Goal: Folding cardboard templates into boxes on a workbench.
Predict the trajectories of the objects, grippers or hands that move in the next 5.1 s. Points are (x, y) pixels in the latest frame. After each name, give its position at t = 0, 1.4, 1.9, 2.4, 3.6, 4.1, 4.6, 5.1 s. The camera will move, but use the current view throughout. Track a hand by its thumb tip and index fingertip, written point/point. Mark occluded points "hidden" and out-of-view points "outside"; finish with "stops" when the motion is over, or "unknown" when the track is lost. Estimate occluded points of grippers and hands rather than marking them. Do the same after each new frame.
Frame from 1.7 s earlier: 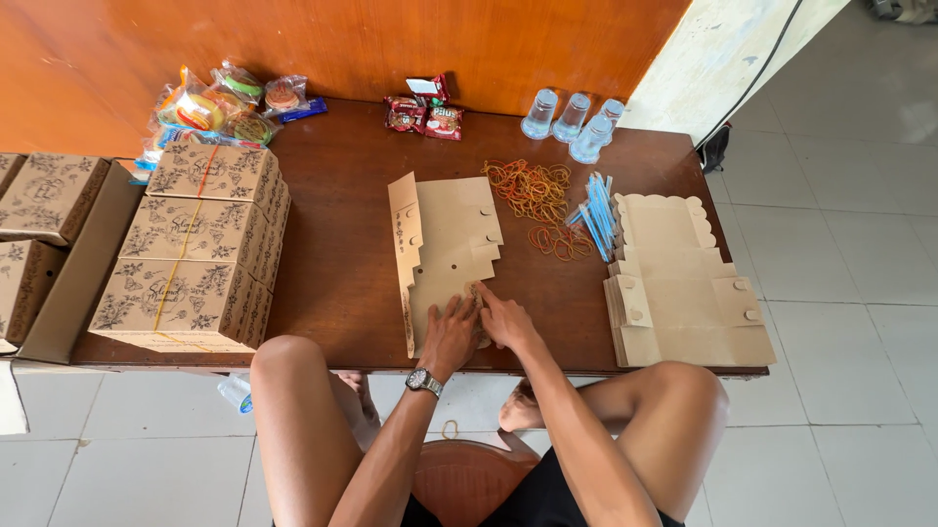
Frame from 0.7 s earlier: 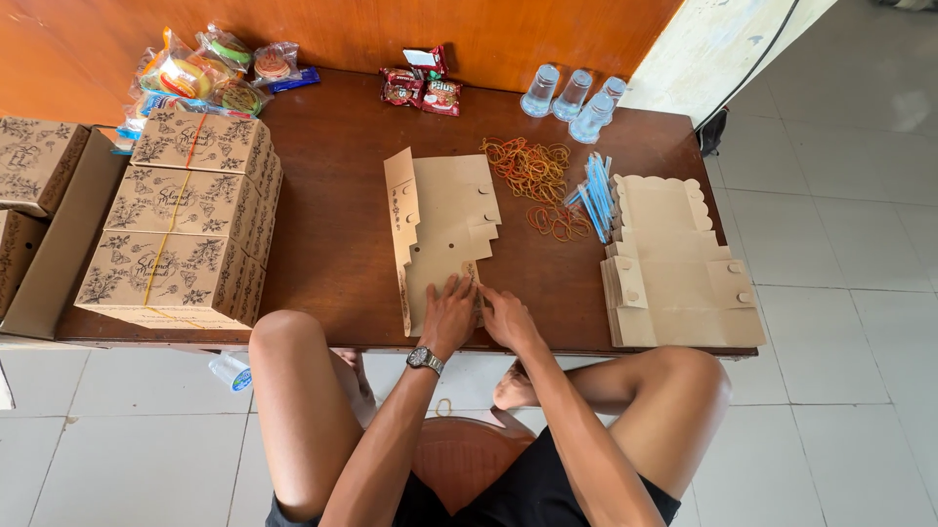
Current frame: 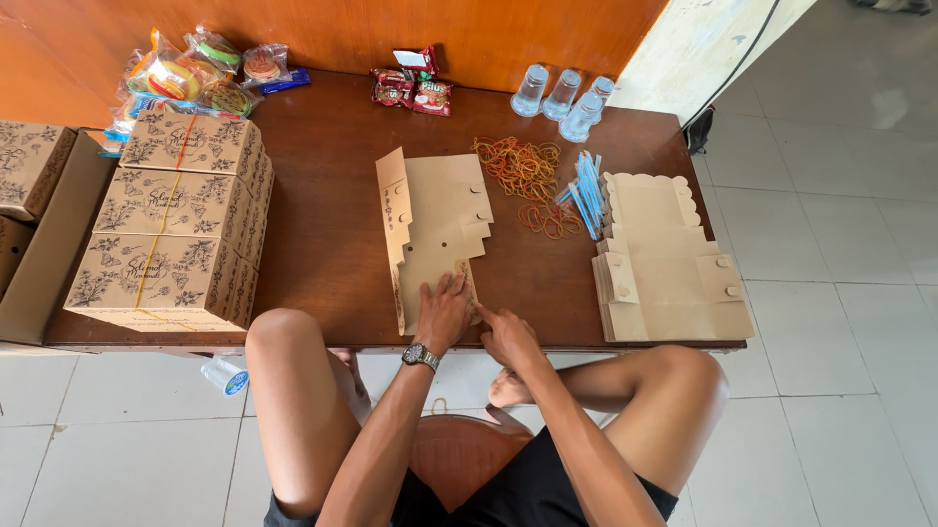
brown cardboard box template: (434, 242) (433, 257) (435, 258) (447, 272) stops
left hand: (471, 309)/(469, 284) (457, 291)/(435, 291) (433, 305)/(439, 284) (421, 314)/(437, 285) (439, 297)/(442, 277) (435, 296)/(440, 292) stops
right hand: (489, 332)/(477, 308) (499, 316)/(498, 312) (502, 312)/(502, 309) (496, 308)/(493, 297) (460, 326)/(455, 318) (439, 330)/(432, 318) (453, 323)/(450, 314) (473, 313)/(465, 309)

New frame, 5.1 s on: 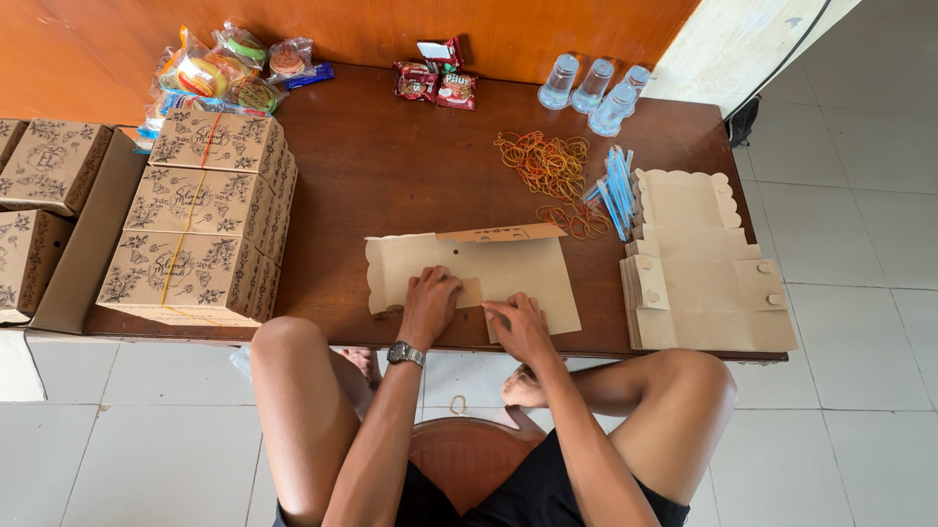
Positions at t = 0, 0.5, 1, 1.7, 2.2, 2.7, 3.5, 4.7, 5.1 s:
left hand: (454, 295)/(460, 291) (471, 308)/(476, 304) (485, 340)/(484, 300) (487, 342)/(491, 291) (493, 297)/(482, 276) (485, 287)/(484, 285) (478, 303)/(484, 284) (489, 294)/(482, 288) (474, 294)/(479, 286)
right hand: (492, 313)/(484, 309) (532, 296)/(524, 290) (559, 300)/(556, 298) (551, 301)/(550, 300) (548, 306)/(549, 304) (525, 310)/(524, 291) (491, 297)/(525, 290) (535, 294)/(537, 292) (544, 301)/(542, 292)

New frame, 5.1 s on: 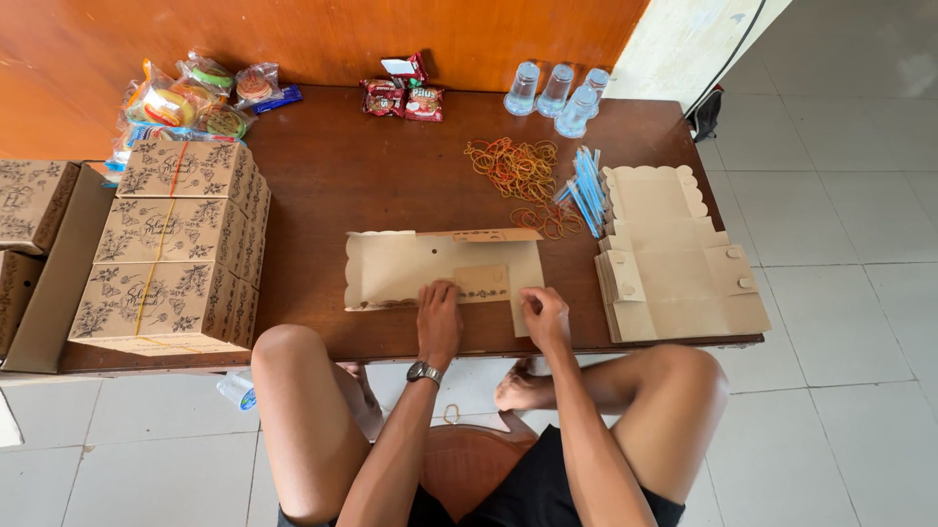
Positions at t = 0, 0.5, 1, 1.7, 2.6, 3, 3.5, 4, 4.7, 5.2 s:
brown cardboard box template: (446, 271) (409, 268) (407, 268) (409, 267) (408, 268) (420, 264) (430, 255) (445, 265) (446, 253) (445, 252)
left hand: (455, 301)/(459, 292) (442, 294)/(431, 289) (444, 302)/(451, 293) (475, 303)/(453, 292) (472, 305)/(453, 294) (471, 303)/(452, 298) (452, 316)/(452, 312) (434, 364)/(435, 325) (418, 304)/(412, 303) (414, 296)/(406, 290)
right hand: (524, 302)/(522, 294) (509, 344)/(515, 301) (505, 312)/(516, 293) (503, 298)/(512, 294) (505, 302)/(516, 286) (550, 285)/(552, 271) (499, 305)/(496, 292) (471, 354)/(482, 308) (484, 304)/(491, 290) (484, 288)/(492, 291)

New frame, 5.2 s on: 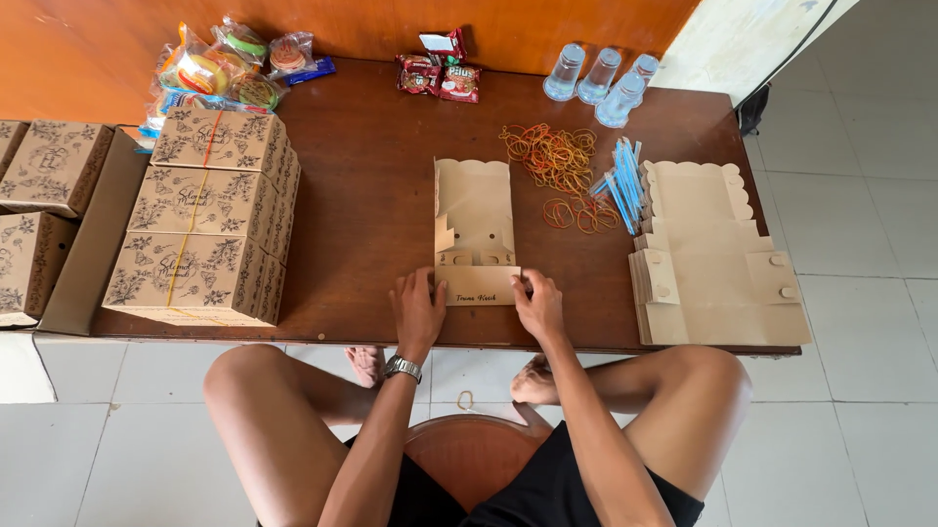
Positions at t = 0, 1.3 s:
left hand: (441, 281)/(433, 275) (443, 291)/(451, 291)

